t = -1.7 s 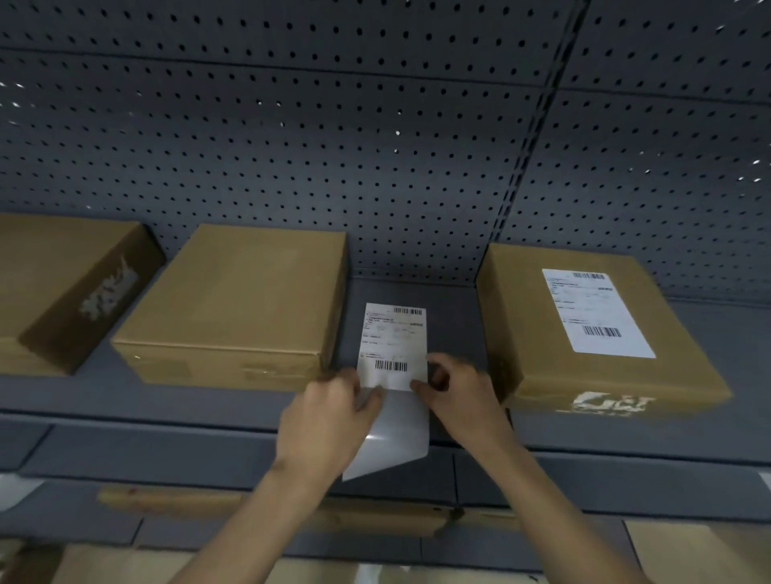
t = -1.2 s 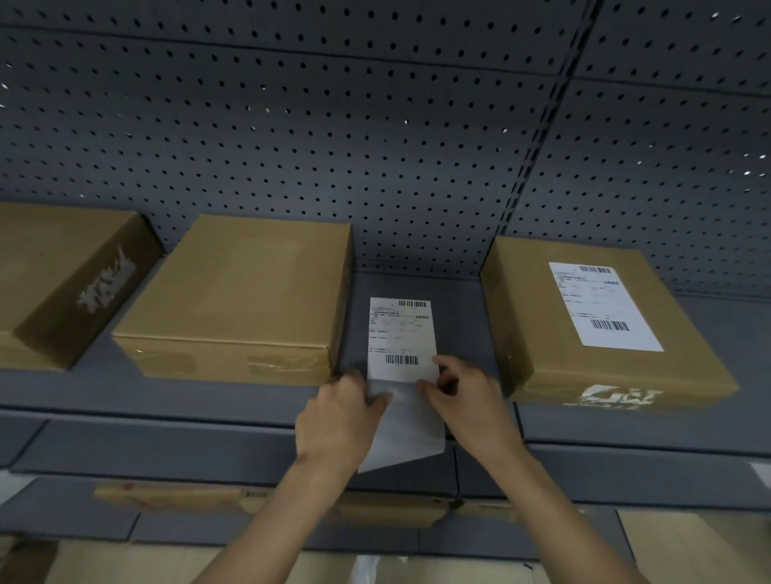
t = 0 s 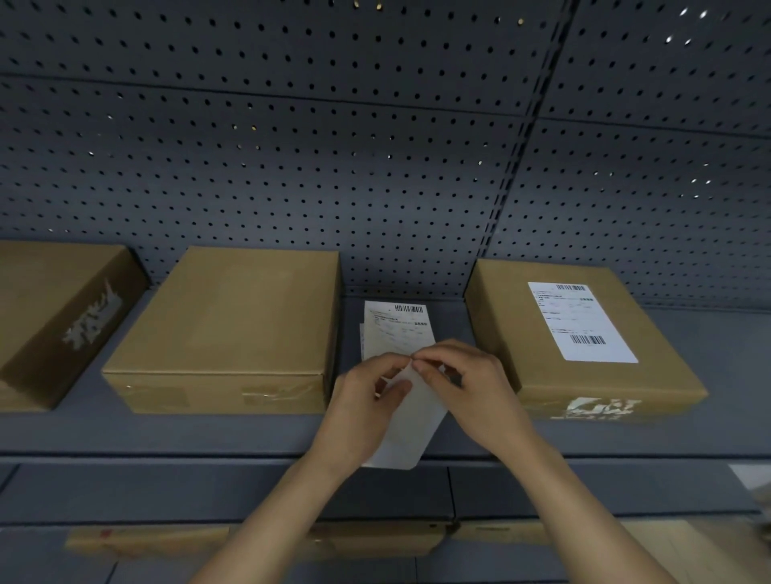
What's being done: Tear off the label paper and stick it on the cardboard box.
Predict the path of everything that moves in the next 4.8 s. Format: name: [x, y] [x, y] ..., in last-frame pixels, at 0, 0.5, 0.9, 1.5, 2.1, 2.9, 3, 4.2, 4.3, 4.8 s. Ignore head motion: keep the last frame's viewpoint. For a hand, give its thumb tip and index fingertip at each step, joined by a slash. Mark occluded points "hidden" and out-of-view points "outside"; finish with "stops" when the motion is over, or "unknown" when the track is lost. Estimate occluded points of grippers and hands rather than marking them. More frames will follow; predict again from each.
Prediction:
white shipping label: [398, 329] [398, 328] [426, 326] [452, 291] [505, 239] [409, 277] [389, 284] [219, 278] [221, 278] [230, 286]
white label backing strip: [406, 421] [412, 426] [410, 405] [409, 393] [412, 394] [403, 410] [400, 374] stops
left hand: [407, 381]/[424, 366] [416, 374]/[428, 370] [392, 374]/[383, 392] [378, 392]/[363, 413] [379, 412]/[362, 429] [355, 361]/[365, 379] [322, 326]/[344, 343] [181, 282]/[196, 287] [183, 284]/[199, 288] [202, 300]/[215, 294]
right hand: [418, 365]/[410, 361] [421, 358]/[418, 358] [454, 311]/[447, 313] [474, 246]/[466, 266] [556, 191]/[568, 209] [461, 222]/[446, 234] [432, 233]/[422, 235] [248, 281]/[247, 292] [253, 283]/[251, 291] [251, 298]/[258, 296]

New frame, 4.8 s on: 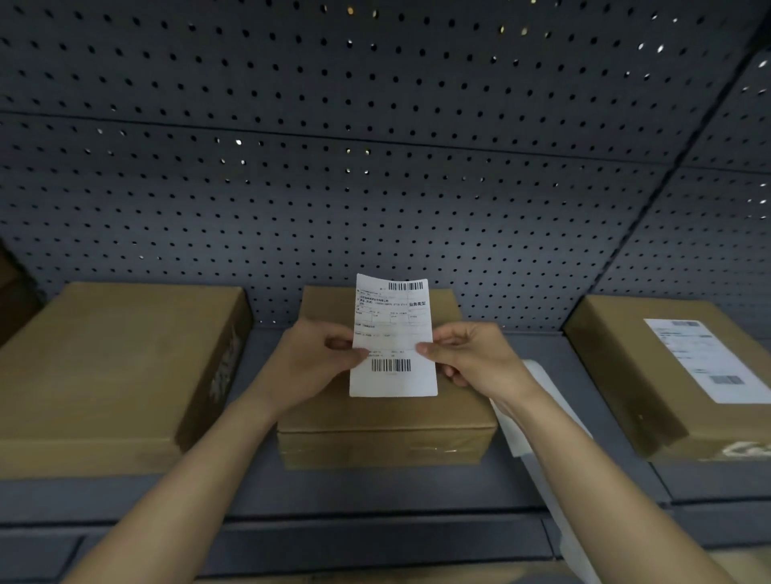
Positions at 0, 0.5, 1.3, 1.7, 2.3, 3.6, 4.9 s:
cardboard box with red sticker: [385, 409] [385, 409] [385, 409] [385, 409] [385, 373] [377, 373] [378, 369]
white shipping label: [393, 336] [390, 338] [389, 340] [389, 340] [386, 354] [376, 353] [379, 341]
left hand: [367, 351]/[379, 344] [372, 366]/[377, 348] [370, 380]/[371, 348] [367, 374]/[362, 328] [364, 349]/[333, 318] [325, 337]/[319, 317] [314, 334]/[307, 312]
right hand: [418, 348]/[418, 345] [413, 358]/[418, 349] [411, 368]/[416, 354] [410, 365]/[416, 350] [412, 340]/[432, 313] [381, 366]/[375, 325] [345, 423]/[339, 340]

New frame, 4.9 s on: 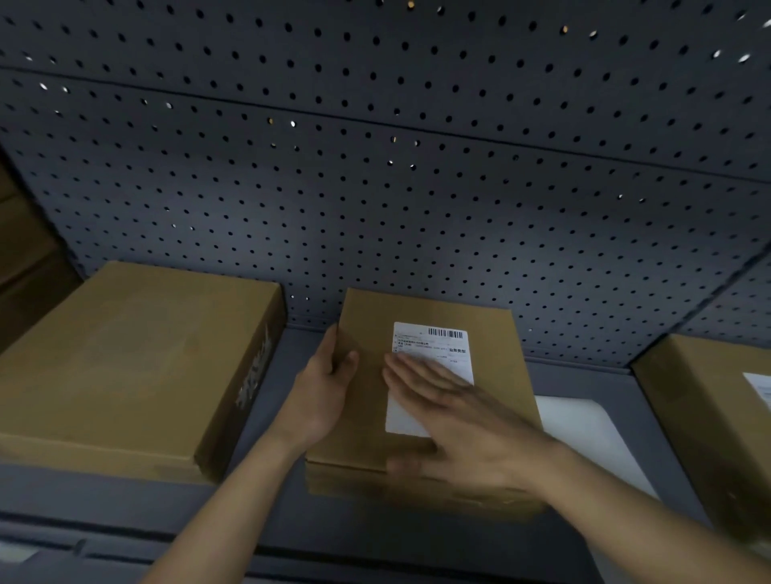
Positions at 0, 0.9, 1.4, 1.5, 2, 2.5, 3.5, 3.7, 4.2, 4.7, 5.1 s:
cardboard box with red sticker: [422, 397] [433, 402] [424, 389] [423, 388] [422, 396] [416, 397] [414, 393] [414, 402] [426, 383] [523, 356] [674, 425]
white shipping label: [430, 371] [431, 393] [430, 369] [431, 370] [431, 381] [432, 389] [435, 385] [437, 396] [450, 386] [661, 417] outside
left hand: [354, 347]/[347, 320] [354, 348]/[345, 319] [354, 348]/[347, 322] [355, 347]/[346, 321] [355, 346]/[343, 319] [356, 345]/[350, 322] [343, 387]/[348, 358] [335, 410]/[336, 372] [344, 395]/[349, 360] [488, 399]/[490, 345] outside
right hand: [384, 465]/[382, 361] [381, 385]/[386, 309] [377, 541]/[369, 395] [384, 515]/[381, 383] [429, 394]/[449, 320] [376, 378]/[403, 310] [508, 411]/[515, 379] [518, 430]/[512, 399] [552, 426]/[543, 392] outside outside

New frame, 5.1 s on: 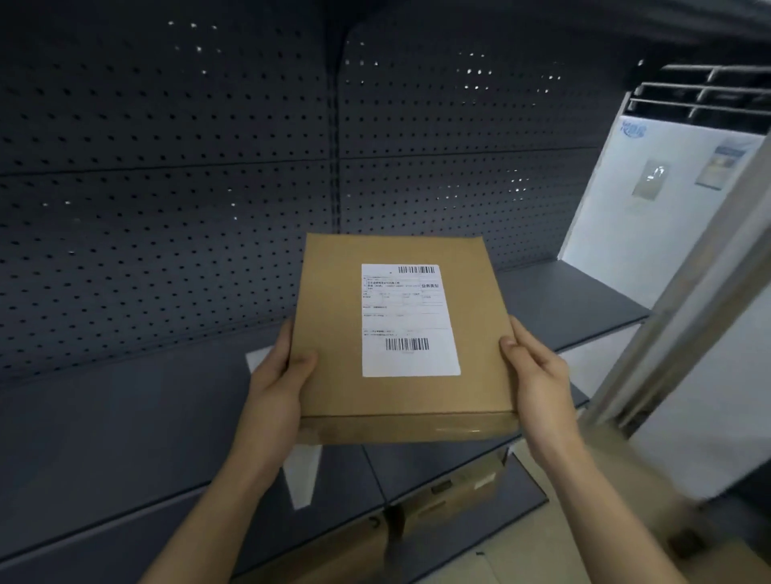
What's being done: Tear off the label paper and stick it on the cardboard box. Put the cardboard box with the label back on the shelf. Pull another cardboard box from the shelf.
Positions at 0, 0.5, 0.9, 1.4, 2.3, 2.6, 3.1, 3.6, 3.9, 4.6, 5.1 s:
cardboard box with red sticker: [404, 337] [419, 307] [414, 295] [397, 298] [395, 301] [441, 281] stops
white shipping label: [408, 319] [442, 277] [425, 258] [418, 258] [417, 259] [412, 252] stops
left hand: [310, 347]/[305, 309] [374, 301]/[370, 274] [375, 276]/[372, 260] [376, 275]/[382, 263] [378, 268]/[344, 258] [347, 302]/[329, 299] outside unknown
right hand: [505, 337]/[501, 310] [526, 279]/[518, 263] [493, 250]/[485, 243] [479, 252]/[466, 250] [476, 247]/[463, 242] [426, 252]/[412, 242] [142, 532]/[104, 514] outside outside outside outside

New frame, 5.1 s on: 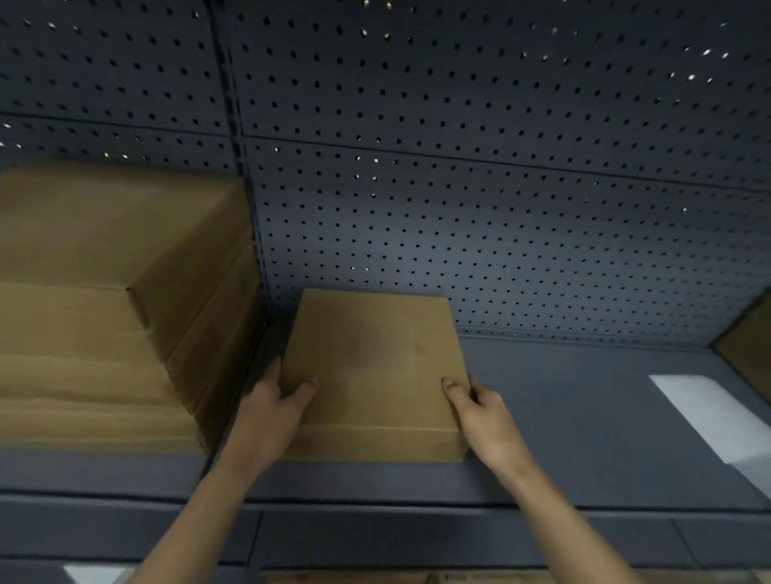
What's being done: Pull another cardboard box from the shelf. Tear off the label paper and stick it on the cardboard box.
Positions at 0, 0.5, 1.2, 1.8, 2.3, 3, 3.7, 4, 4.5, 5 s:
plain-topped cardboard box: [376, 371] [424, 375] [554, 374] [550, 381] [566, 383] stops
white label backing strip: [720, 427] [720, 427] [720, 427] [720, 427] [720, 427] [732, 455] [739, 454] [766, 456] outside outside
left hand: [316, 374]/[286, 350] [364, 377]/[345, 349] [524, 378]/[498, 360] [528, 380]/[506, 360] [551, 374]/[527, 345] outside [751, 414]/[727, 413] [758, 370]/[751, 380] outside outside
right hand: [444, 378]/[440, 378] [504, 384]/[496, 387] [652, 379]/[641, 377] [643, 388]/[631, 390] [683, 386]/[679, 373] outside/[765, 420] outside/[770, 398] outside outside outside

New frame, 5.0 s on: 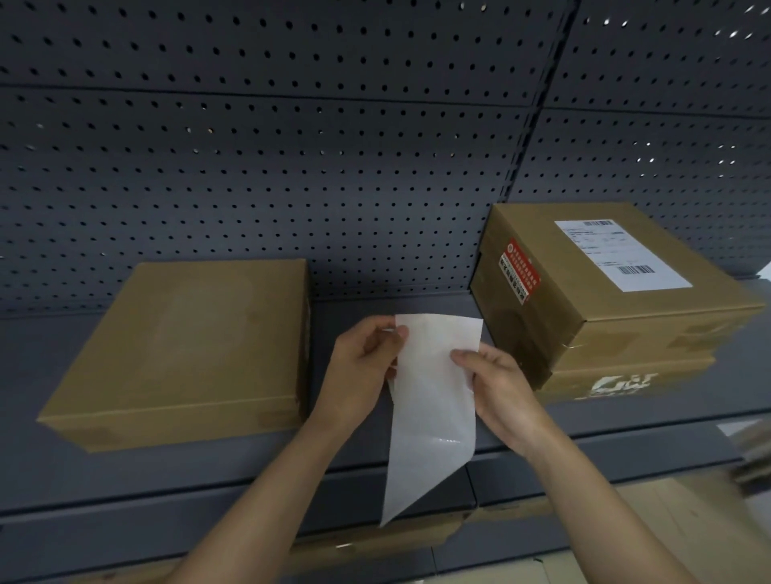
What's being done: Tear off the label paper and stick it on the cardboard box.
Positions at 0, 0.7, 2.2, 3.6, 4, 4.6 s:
white label backing strip: [431, 403] [417, 430] [410, 420] [409, 457] [379, 447] [290, 480]
white shipping label: hidden hidden [440, 311] [484, 237] [417, 283] [219, 310]
left hand: [399, 330]/[408, 329] [418, 363]/[421, 355] [379, 394]/[387, 388] [381, 444]/[382, 449] [366, 438]/[354, 472] [164, 302]/[217, 325]
right hand: [453, 354]/[437, 347] [437, 358]/[435, 345] [460, 269]/[457, 285] [566, 165]/[546, 171] [473, 228]/[460, 235] [254, 278]/[253, 282]

